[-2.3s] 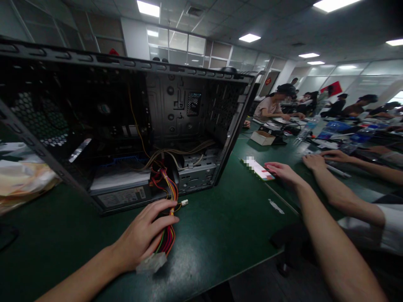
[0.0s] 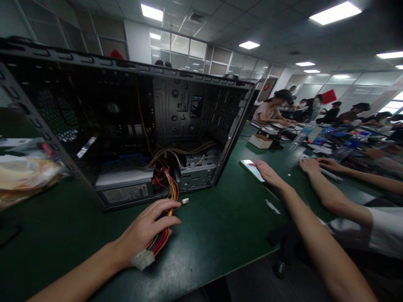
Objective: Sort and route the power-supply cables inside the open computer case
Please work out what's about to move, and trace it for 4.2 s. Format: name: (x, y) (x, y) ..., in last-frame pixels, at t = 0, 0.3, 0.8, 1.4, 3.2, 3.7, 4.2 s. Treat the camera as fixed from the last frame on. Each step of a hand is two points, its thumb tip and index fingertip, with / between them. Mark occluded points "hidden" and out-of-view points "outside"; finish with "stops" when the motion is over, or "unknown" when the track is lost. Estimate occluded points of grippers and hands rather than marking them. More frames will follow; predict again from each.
multicolored power-supply cable bundle with white connector: (167, 218) (167, 218) (167, 218) (167, 219) (140, 151) stops
right hand: (255, 164)/(249, 165) (250, 173)/(250, 164) (252, 176)/(249, 164) (251, 178)/(247, 165) (122, 145)/(125, 144) (122, 145)/(125, 148) (122, 146)/(126, 149)

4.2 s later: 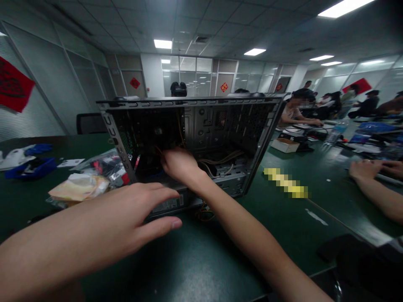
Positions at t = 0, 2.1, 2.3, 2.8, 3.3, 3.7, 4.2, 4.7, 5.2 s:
multicolored power-supply cable bundle with white connector: (174, 164) (174, 165) (173, 164) (167, 163) (186, 170) stops
left hand: (171, 226)/(182, 198) (161, 235)/(171, 200) (165, 234)/(172, 200) (180, 198)/(180, 184) (170, 171)/(172, 167) (172, 167)/(170, 168) (174, 168)/(171, 168) (174, 172)/(169, 169) (175, 175)/(171, 168)
right hand: (164, 160)/(165, 162) (166, 160)/(167, 163) (165, 160)/(167, 162) (156, 159)/(157, 158) (295, 175)/(291, 176) (308, 203)/(303, 194) (296, 194)/(297, 181) (291, 190)/(289, 175) (291, 191)/(293, 174)

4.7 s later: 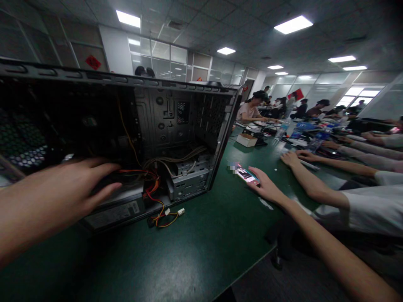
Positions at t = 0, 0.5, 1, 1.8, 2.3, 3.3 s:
right hand: (248, 183)/(247, 169) (248, 184)/(250, 168) (259, 167)/(250, 168) (248, 171)/(245, 168) (250, 171)/(246, 169) (254, 181)/(251, 176)

